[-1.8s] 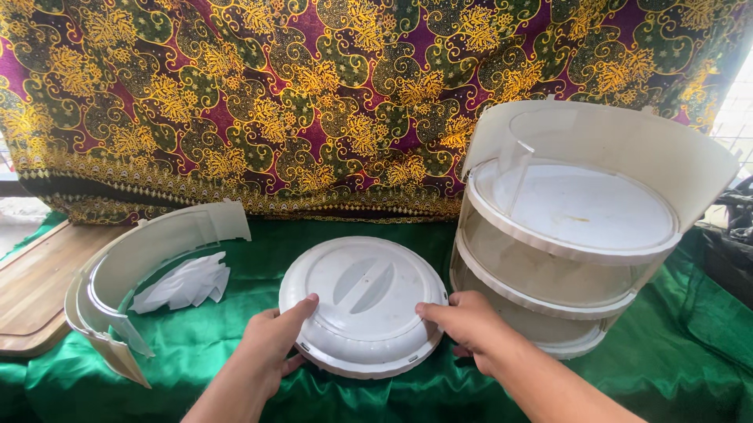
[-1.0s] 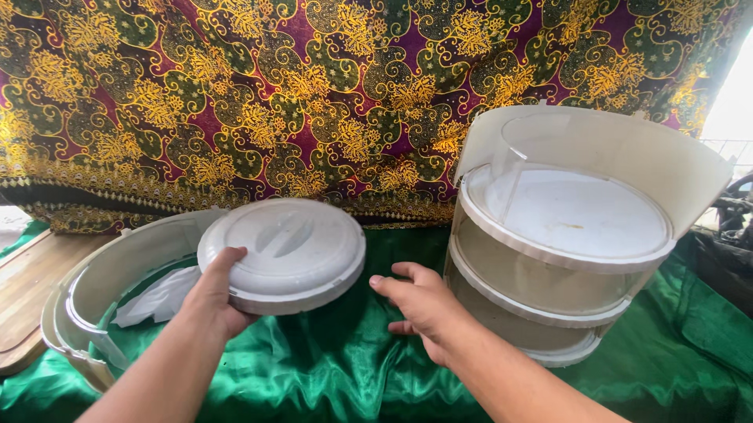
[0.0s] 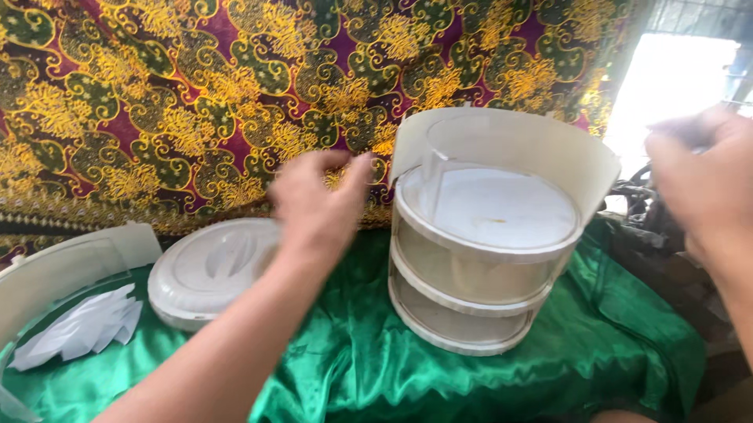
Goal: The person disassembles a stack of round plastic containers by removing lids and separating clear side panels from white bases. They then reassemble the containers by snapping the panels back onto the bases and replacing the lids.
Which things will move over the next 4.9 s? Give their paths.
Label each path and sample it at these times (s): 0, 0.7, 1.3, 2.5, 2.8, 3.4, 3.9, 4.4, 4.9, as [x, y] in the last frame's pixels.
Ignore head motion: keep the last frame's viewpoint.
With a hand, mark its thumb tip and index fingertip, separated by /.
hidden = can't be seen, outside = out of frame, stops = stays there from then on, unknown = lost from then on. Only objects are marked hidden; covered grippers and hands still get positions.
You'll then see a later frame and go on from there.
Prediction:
clear curved panel: [465, 143] [455, 36] [11, 256] [38, 293] [44, 290] stops
cream curved panel: [518, 141] [518, 141] [518, 141] [518, 141] [518, 141] [531, 144] [495, 107] [425, 141] [423, 135]
tiered round container stack: [473, 270] [473, 270] [473, 270] [473, 270] [473, 270] [500, 276] [464, 258] [423, 289] [426, 301]
white round base plate: [486, 209] [486, 209] [486, 209] [486, 209] [486, 209] [506, 211] [466, 183] [420, 212] [406, 211]
left hand: [365, 169]/[334, 162] [354, 103]/[338, 59] outside [27, 325]/[0, 321] [85, 311]/[38, 288] [433, 184]/[410, 185] [394, 192]/[378, 171] [390, 216]/[368, 169] [501, 251]/[493, 231]
right hand: [652, 133]/[651, 125] [509, 216]/[501, 208] [482, 218]/[472, 219] [473, 223]/[461, 221] [583, 138]/[575, 134] [586, 194]/[586, 184] [561, 158]/[554, 159] [503, 184]/[506, 200] [501, 180]/[522, 192]

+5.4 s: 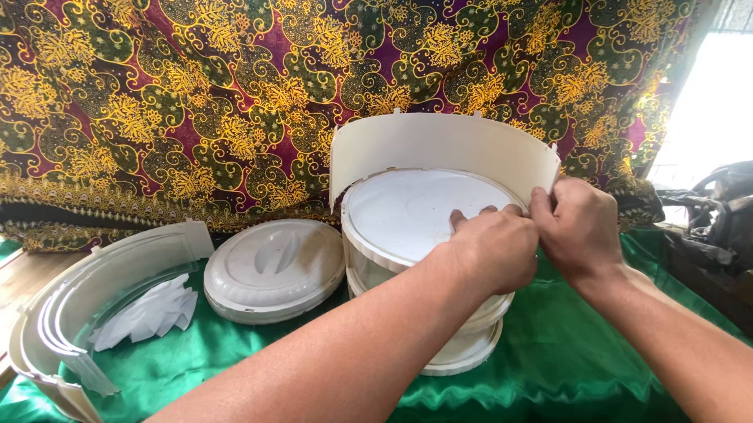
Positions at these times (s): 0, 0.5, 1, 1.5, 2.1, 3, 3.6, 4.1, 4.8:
cream curved panel: [445, 143] [466, 27] [488, 120] [309, 134] [18, 192] [57, 280] stops
left hand: [515, 259]/[514, 243] [527, 260]/[520, 230] [396, 157]/[382, 119] [285, 147]/[273, 127] outside [56, 275]/[47, 289] [405, 285]/[409, 218] [450, 287]/[454, 244] [456, 284]/[457, 247]
right hand: [534, 190]/[552, 207] [594, 13]/[591, 53] [573, 107]/[578, 143] [465, 123]/[455, 137] [434, 183]/[431, 190] [434, 198]/[433, 207] [560, 223]/[552, 194] [486, 282]/[497, 252] [503, 253]/[493, 235]

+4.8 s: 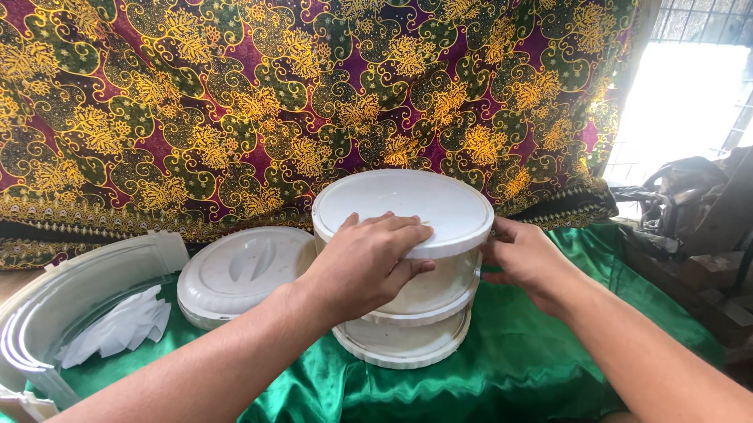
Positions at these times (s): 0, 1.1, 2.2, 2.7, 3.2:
tiered round container stack: [409, 288] [397, 286] [402, 288] [393, 310] [400, 292]
white round base plate: [404, 211] [400, 219] [406, 218] [409, 216] [417, 188]
left hand: [429, 269]/[429, 236] [308, 219]/[312, 224] [316, 235]/[327, 230] [321, 243]/[318, 237] [324, 246]/[316, 241]
right hand: [475, 243]/[465, 227] [495, 214]/[478, 219] [485, 208]/[493, 193] [331, 257]/[339, 238] [333, 188]/[346, 182]

